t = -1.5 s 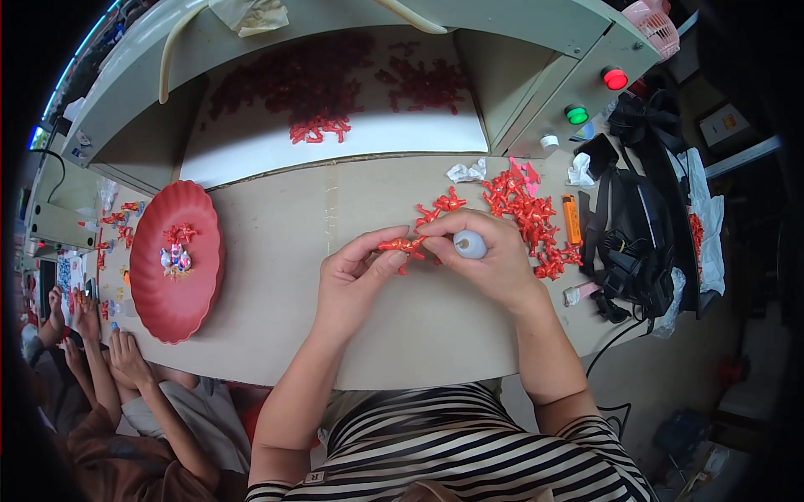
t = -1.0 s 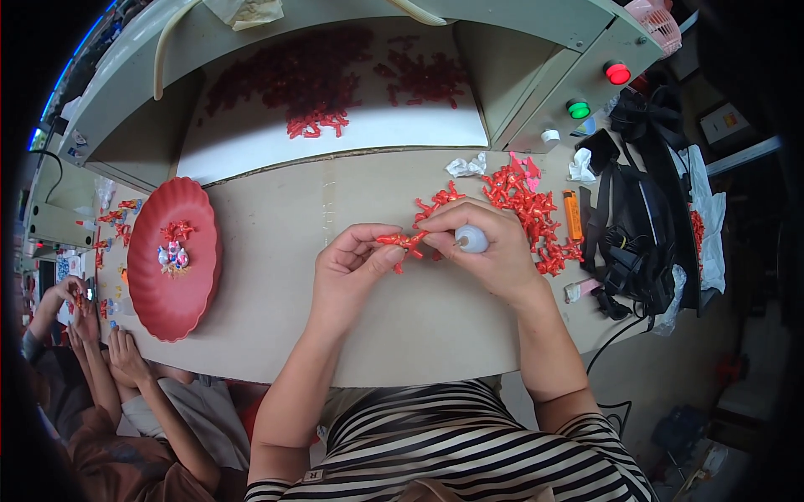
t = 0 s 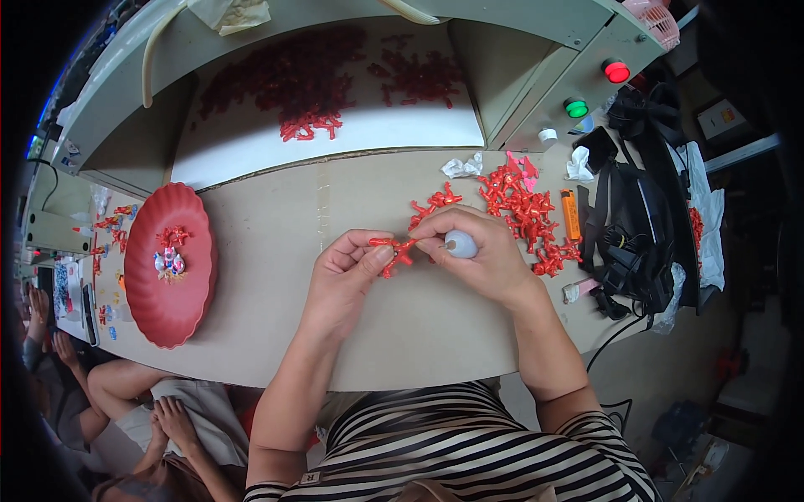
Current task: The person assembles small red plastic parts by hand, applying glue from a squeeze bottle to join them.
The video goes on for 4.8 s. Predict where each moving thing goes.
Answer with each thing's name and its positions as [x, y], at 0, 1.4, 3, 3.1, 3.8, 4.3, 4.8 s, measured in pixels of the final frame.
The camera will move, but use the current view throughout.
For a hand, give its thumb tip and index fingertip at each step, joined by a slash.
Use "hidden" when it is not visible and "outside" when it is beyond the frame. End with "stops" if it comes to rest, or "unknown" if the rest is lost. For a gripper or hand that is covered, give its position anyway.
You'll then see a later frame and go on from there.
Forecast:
translucent glue squeeze bottle: [461, 245] [464, 240] [472, 232] [473, 232] [458, 239] stops
red plastic toy figure: [394, 250] [402, 246] [415, 240] [417, 239] [398, 248] stops
left hand: [388, 251]/[393, 240] [391, 246]/[400, 237] [404, 238]/[412, 235] [403, 238]/[413, 235] [386, 246]/[396, 241] [383, 248]/[392, 244] [377, 240]/[397, 235]
right hand: [429, 252]/[424, 234] [431, 245]/[428, 234] [442, 236]/[443, 229] [442, 235]/[441, 228] [428, 246]/[426, 233] [425, 250]/[421, 238] [421, 252]/[415, 234]

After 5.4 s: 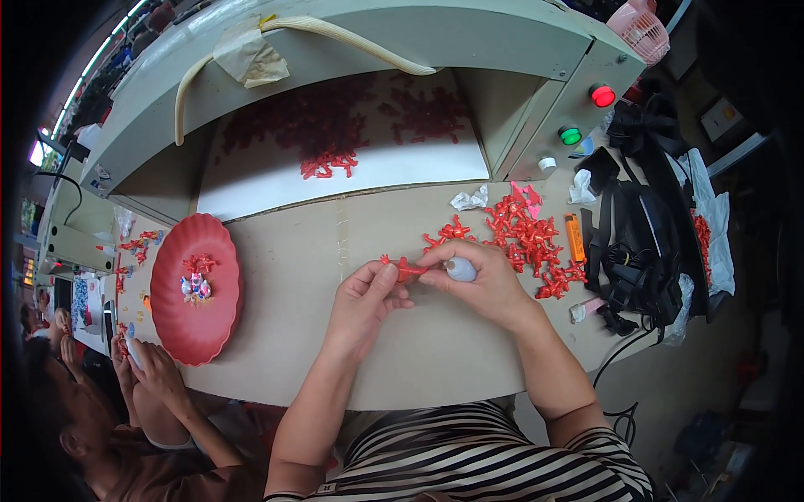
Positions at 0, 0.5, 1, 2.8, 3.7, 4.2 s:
translucent glue squeeze bottle: [460, 269] [460, 272] [457, 274] [456, 275] [542, 232] [569, 227]
red plastic toy figure: [403, 267] [400, 269] [399, 268] [397, 268] [380, 233] [463, 229]
left hand: [389, 266]/[403, 271] [389, 267]/[405, 271] [393, 272]/[405, 275] [391, 273]/[401, 279] [378, 241]/[366, 229] [443, 247]/[440, 236]
right hand: [430, 281]/[427, 264] [432, 282]/[427, 269] [429, 284]/[425, 270] [426, 285]/[423, 271] [510, 221]/[508, 206] [539, 207]/[539, 191]

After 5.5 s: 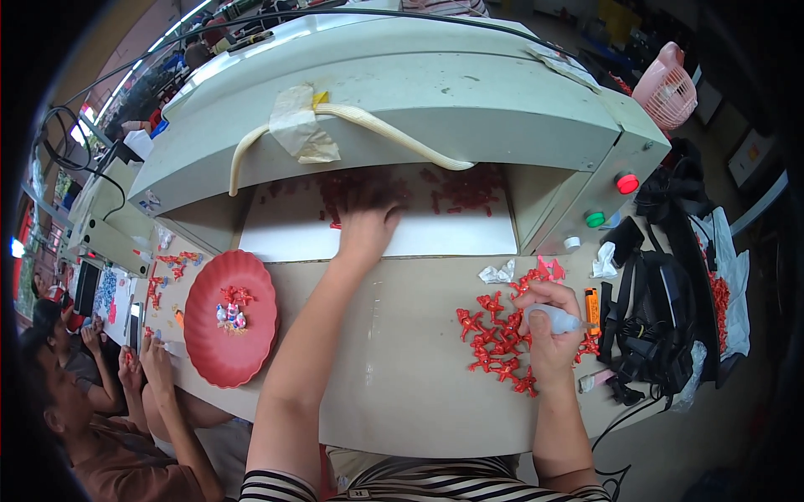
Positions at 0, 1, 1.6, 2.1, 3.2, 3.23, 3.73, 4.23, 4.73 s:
translucent glue squeeze bottle: [553, 320] [532, 325] [529, 325] [531, 324] [509, 311] [506, 309] [465, 326] [475, 326] [500, 322]
red plastic toy figure body: hidden hidden hidden hidden [402, 252] [399, 261] [419, 322] [413, 319] [421, 330]
left hand: [401, 218]/[397, 206] [374, 175]/[367, 168] [365, 206]/[366, 203] [395, 189]/[387, 183] [390, 239]/[398, 238] [386, 250]/[398, 247] [408, 323]/[422, 311] [412, 328]/[418, 305] [413, 330]/[427, 315]
right hand: [534, 315]/[536, 288] [497, 328]/[512, 296] [496, 324]/[513, 293] [497, 322]/[514, 292] [488, 313]/[499, 288] [485, 314]/[496, 290] [449, 343]/[452, 321] [460, 343]/[470, 321] [498, 329]/[506, 311]

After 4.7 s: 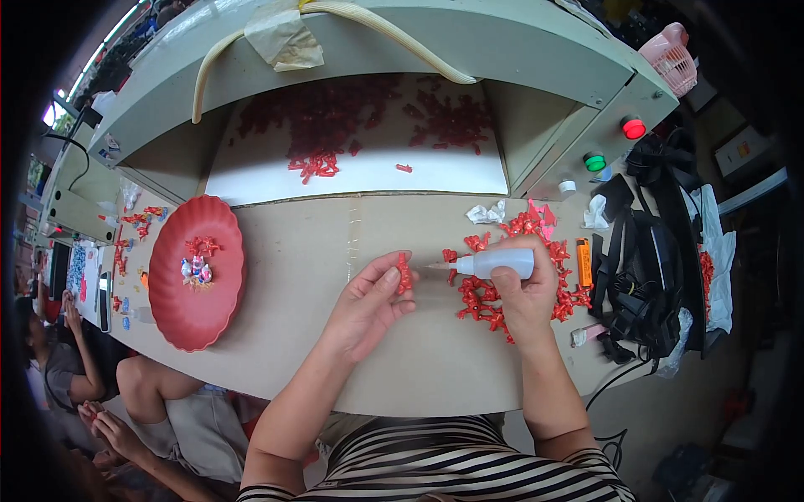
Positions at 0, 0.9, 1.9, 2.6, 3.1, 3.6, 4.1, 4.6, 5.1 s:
translucent glue squeeze bottle: [495, 264] [477, 273] [474, 274] stops
right hand: [495, 270]/[500, 252] [461, 282]/[479, 265] [457, 286]/[476, 267] [455, 288]/[473, 266] [453, 289]/[474, 267] [454, 289]/[474, 268] [454, 287]/[474, 267] [453, 289]/[473, 270] [449, 292]/[472, 268]

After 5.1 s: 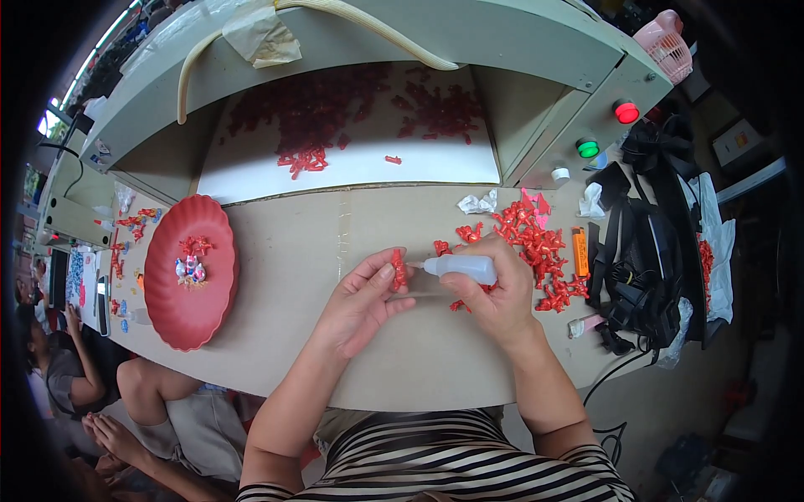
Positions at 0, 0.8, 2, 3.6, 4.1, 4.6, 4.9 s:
translucent glue squeeze bottle: [461, 269] [451, 193] [461, 279] [450, 286] [450, 284] [444, 285] [446, 289]
red plastic toy figure body: [398, 270] [382, 255] [400, 262] [393, 264] [394, 266] [392, 269] [396, 272]
small red plastic limb piece: [393, 159] [393, 159] [413, 262] [406, 271] [406, 272] [407, 277] [407, 279]
left hand: [388, 267]/[403, 254] [371, 261]/[385, 240] [392, 272]/[400, 255] [392, 279]/[392, 264] [388, 279]/[391, 263] [386, 282]/[390, 271] [390, 284]/[393, 273]
right hand: [439, 284]/[462, 259] [432, 206]/[444, 195] [432, 274]/[430, 258] [427, 288]/[422, 269] [423, 286]/[422, 269] [420, 286]/[417, 271] [422, 294]/[419, 277]

